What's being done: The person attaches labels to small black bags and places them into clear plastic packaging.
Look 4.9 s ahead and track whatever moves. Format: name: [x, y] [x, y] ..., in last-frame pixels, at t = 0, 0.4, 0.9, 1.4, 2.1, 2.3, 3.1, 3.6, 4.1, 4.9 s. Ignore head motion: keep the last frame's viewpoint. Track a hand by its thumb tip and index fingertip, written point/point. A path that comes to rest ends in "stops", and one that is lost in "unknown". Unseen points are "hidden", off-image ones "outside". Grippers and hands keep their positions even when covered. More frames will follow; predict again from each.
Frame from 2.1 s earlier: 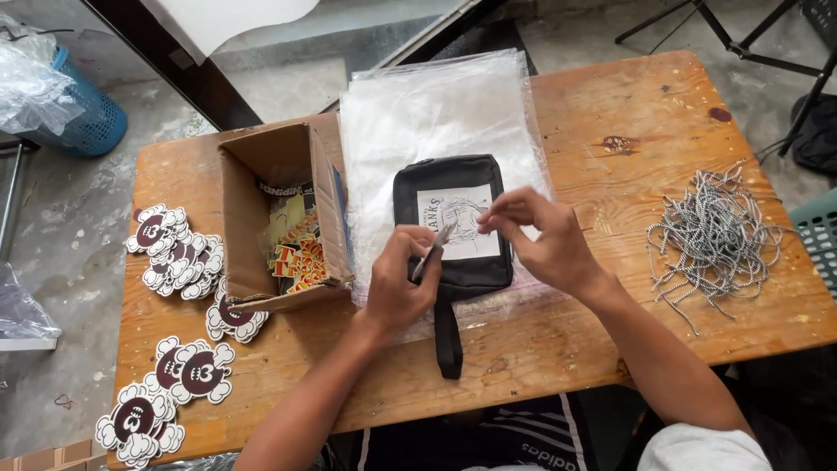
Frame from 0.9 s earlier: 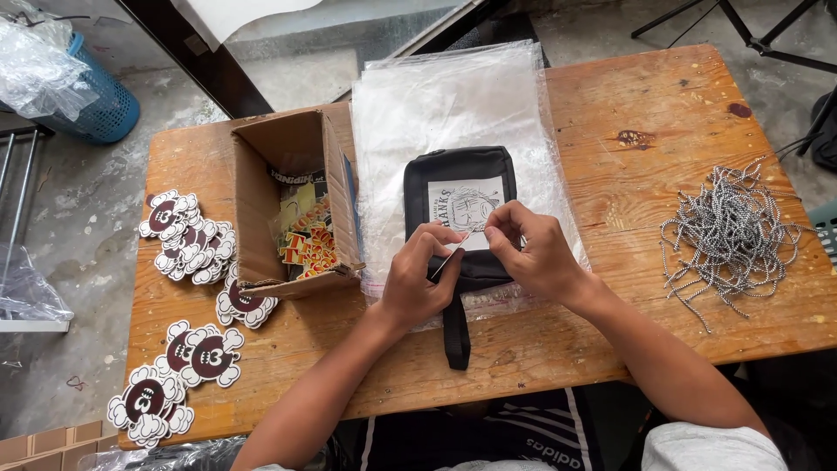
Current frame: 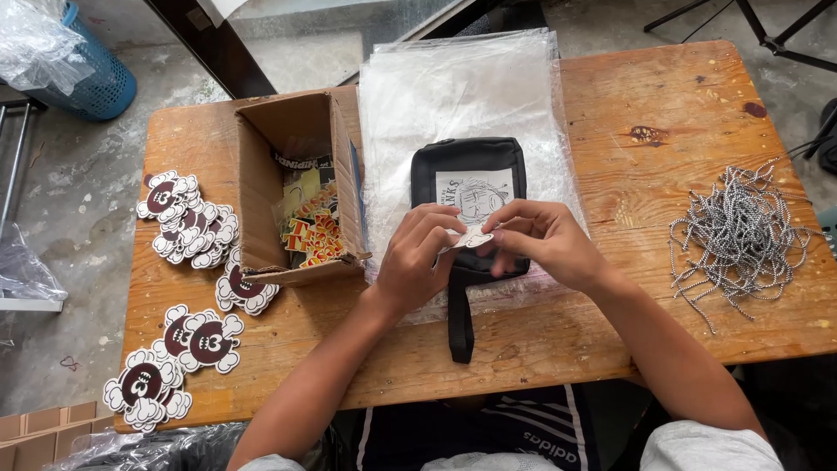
skull and crossbones tag: [473, 237] [480, 239] [523, 235] [501, 249] [479, 276] [478, 279] [473, 268] [476, 274] [487, 289] [484, 289]
black and white string: [489, 232] [513, 222] [537, 206] hidden hidden hidden [478, 244] [486, 255] [473, 246] [464, 237]
left hand: [462, 237]/[456, 247] [465, 241]/[459, 250] [434, 295]/[466, 242] [464, 250]/[459, 258] [466, 269]/[465, 280] [451, 266]/[448, 279] [461, 238]/[457, 250] [469, 252]/[466, 234] [457, 243]/[464, 236] [463, 238]/[458, 230]
right hand: [494, 238]/[483, 231] [526, 196]/[524, 192] [535, 204]/[539, 207] [495, 273]/[499, 268] [474, 267]/[477, 268] [478, 266]/[480, 263] [497, 245]/[493, 228] [514, 218]/[502, 215] [478, 220]/[461, 214] [468, 234]/[461, 225]

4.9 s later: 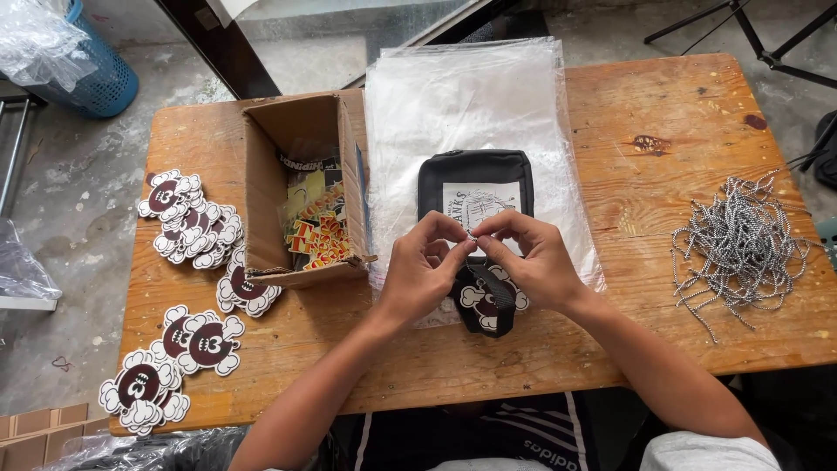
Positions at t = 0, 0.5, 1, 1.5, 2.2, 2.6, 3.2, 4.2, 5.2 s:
black and white string: [472, 243] [473, 245] [477, 250] [473, 254] [475, 258] [482, 255] [477, 252] [478, 260] [478, 251]
left hand: [471, 243]/[467, 236] [474, 247]/[466, 236] [468, 247]/[474, 235] [470, 249]/[475, 253] [469, 247]/[471, 253] [477, 249]/[485, 241] [473, 249]/[481, 247] [475, 257]/[479, 258] [473, 250]/[476, 248]
right hand: [477, 240]/[470, 231] [478, 244]/[470, 238] [486, 243]/[482, 244] [481, 247]/[475, 249] [483, 261]/[486, 263] [485, 246]/[477, 254] [480, 252]/[475, 245] [480, 252]/[477, 255] [484, 244]/[483, 245]

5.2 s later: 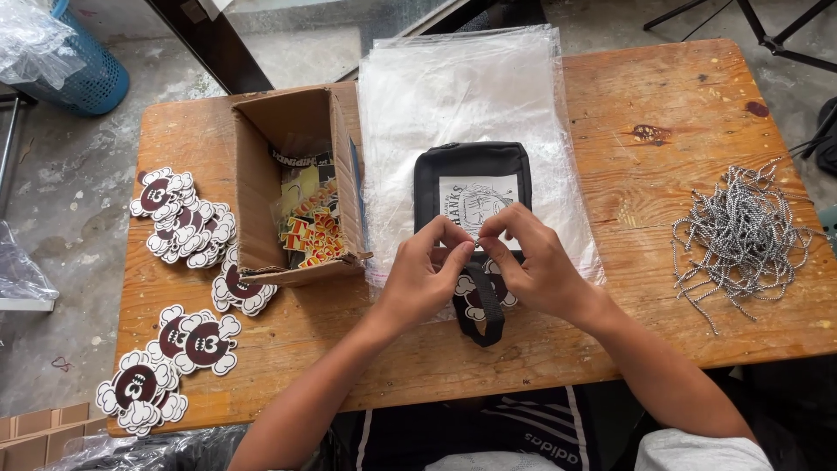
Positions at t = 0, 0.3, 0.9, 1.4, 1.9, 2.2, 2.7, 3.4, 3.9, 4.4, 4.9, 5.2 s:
black pouch with white Shanks print: [472, 208] [472, 208] [468, 217] [477, 224] [530, 250] [586, 286] [598, 339] [586, 379] [574, 305] [530, 206] [522, 176] [515, 164]
skull and crossbones tag: [484, 290] [486, 301] [510, 260] [502, 238] [565, 269] [617, 303] [622, 349] [627, 374] [591, 297] [543, 207] [533, 157] [520, 152]
black and white string: [476, 246] [475, 251] [470, 260] [471, 266] [543, 325] [601, 358] [624, 403] [667, 438] [596, 342] hidden hidden hidden
clear plastic bag: hidden hidden hidden [455, 161] [455, 161] [455, 161] [472, 177] [508, 199] [514, 198] [515, 196] [497, 188] [493, 185]
left hand: [471, 246]/[474, 243] [469, 248]/[469, 246] [452, 246]/[448, 244] [447, 239]/[422, 207] [531, 266]/[513, 251] [500, 271]/[511, 316] [456, 289]/[451, 276] [484, 258]/[478, 262] [504, 274]/[500, 270] [515, 272]/[513, 269] [497, 270]/[490, 272] [477, 311]/[478, 273]
right hand: [482, 239]/[481, 240] [480, 257]/[487, 247] [486, 245]/[473, 239] [509, 229]/[541, 236] [613, 278]/[591, 253] [629, 337]/[634, 296] [655, 374]/[650, 342] [686, 397]/[648, 366] [626, 320]/[609, 310] [565, 241]/[557, 219] [555, 205]/[561, 173] [544, 207]/[556, 185]

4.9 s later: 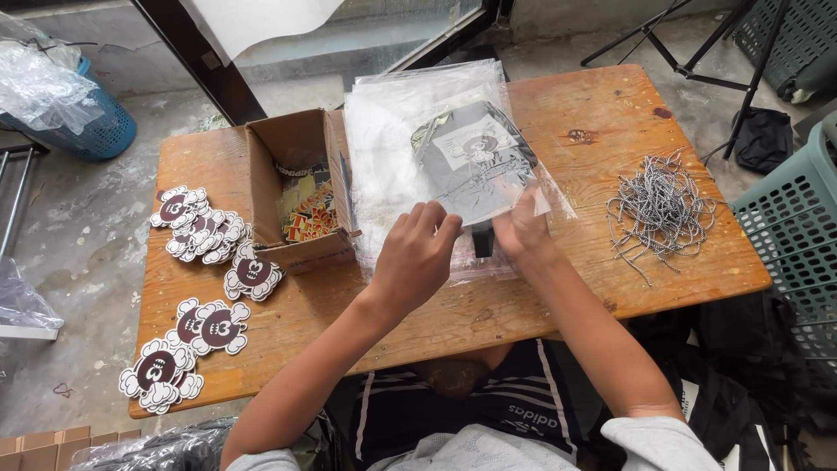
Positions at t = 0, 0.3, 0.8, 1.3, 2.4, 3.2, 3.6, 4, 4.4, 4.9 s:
skull and crossbones tag: [481, 149] [475, 153] [476, 145] [477, 153] [473, 172] stops
clear plastic bag: [454, 170] [453, 173] [450, 175] [446, 173] [442, 188] stops
left hand: [457, 227]/[452, 229] [449, 274]/[444, 237] [400, 269]/[403, 250] [402, 276]/[400, 255] [450, 270]/[443, 236] [372, 262]/[365, 231] [328, 281]/[310, 242] [338, 300]/[319, 262] stops
right hand: [501, 182]/[502, 157] [498, 193]/[506, 175] [506, 185]/[500, 176] [501, 203]/[511, 197] [506, 238]/[510, 213] [464, 237]/[479, 201] [288, 218]/[283, 206] [300, 180]/[299, 181] [299, 171]/[306, 175] [273, 174]/[281, 177]

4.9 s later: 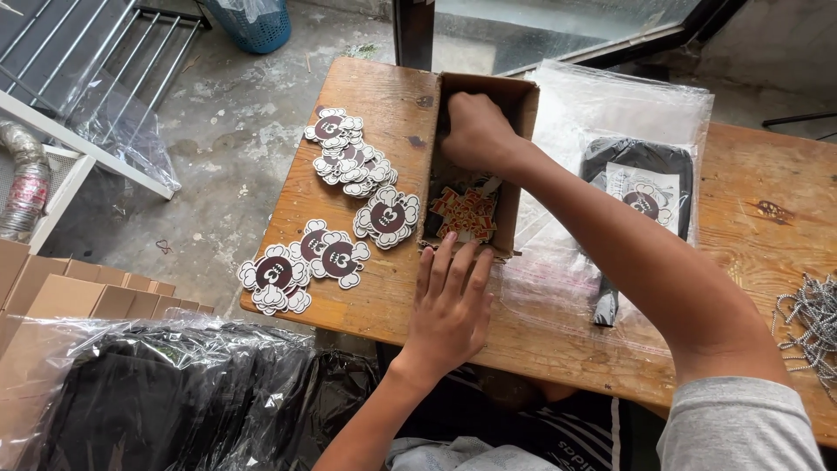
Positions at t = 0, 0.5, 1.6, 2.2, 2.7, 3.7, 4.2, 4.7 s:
black pouch with white Shanks print: [638, 194] [638, 194] [638, 194] [638, 194] [638, 194] [655, 227] stops
skull and crossbones tag: [641, 205] [641, 205] [641, 205] [641, 205] [641, 205] [652, 225] stops
clear plastic bag: [608, 209] [608, 209] [645, 210] [643, 208] [628, 210] [629, 199] [627, 200] [623, 194]
small printed sticker: hidden [504, 98] hidden hidden [663, 187] [665, 209] [659, 214] [653, 206]
left hand: [487, 293]/[491, 251] [499, 284]/[496, 230] [651, 268]/[661, 269] [612, 293]/[638, 274] [531, 302]/[541, 277] [547, 239]/[543, 240] [530, 265]/[541, 224] [586, 280]/[624, 255]
right hand: [454, 137]/[465, 143] [504, 101]/[524, 78] [612, 287]/[610, 276] [569, 296]/[704, 228] [708, 377]/[713, 364] [744, 281]/[735, 286] [734, 262]/[720, 275] [763, 253]/[782, 249]

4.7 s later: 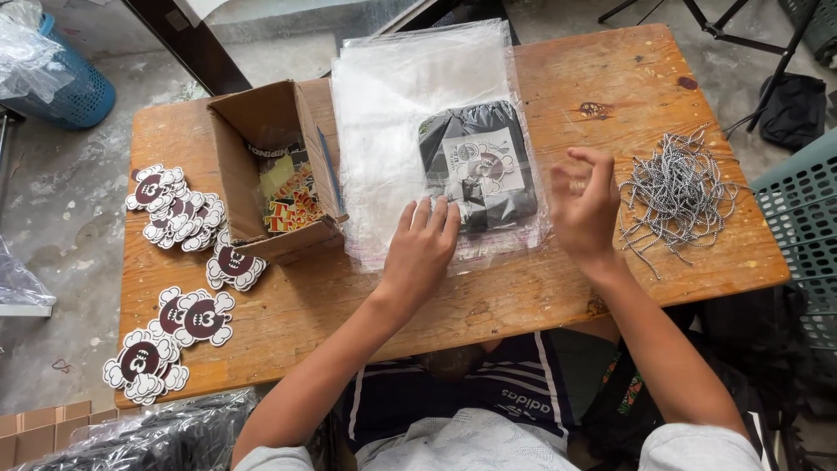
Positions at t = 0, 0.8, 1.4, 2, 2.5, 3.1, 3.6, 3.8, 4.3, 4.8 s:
black pouch with white Shanks print: [477, 167] [479, 210] outside outside [265, 464] hidden hidden hidden hidden hidden
clear plastic bag: [438, 150] [511, 177] outside outside [254, 463] hidden hidden hidden hidden hidden
black pouch with colorful anime print: [633, 395] [633, 395] [633, 395] [633, 395] [633, 395] [633, 395] [649, 388] [669, 404] [726, 350] [501, 267]
left hand: [438, 242]/[455, 208] [351, 278]/[300, 229] outside outside outside [595, 420]/[592, 414] [680, 393]/[685, 388] [696, 389]/[701, 373] [669, 321]/[676, 296] [452, 220]/[455, 203]
right hand: [555, 163]/[570, 153] [563, 228]/[560, 177] [293, 459]/[288, 430] [241, 428]/[233, 418] [322, 404]/[307, 397] [633, 390]/[632, 384] [623, 393]/[615, 401] [685, 427]/[679, 440] [767, 436]/[758, 441] [571, 209]/[585, 201]

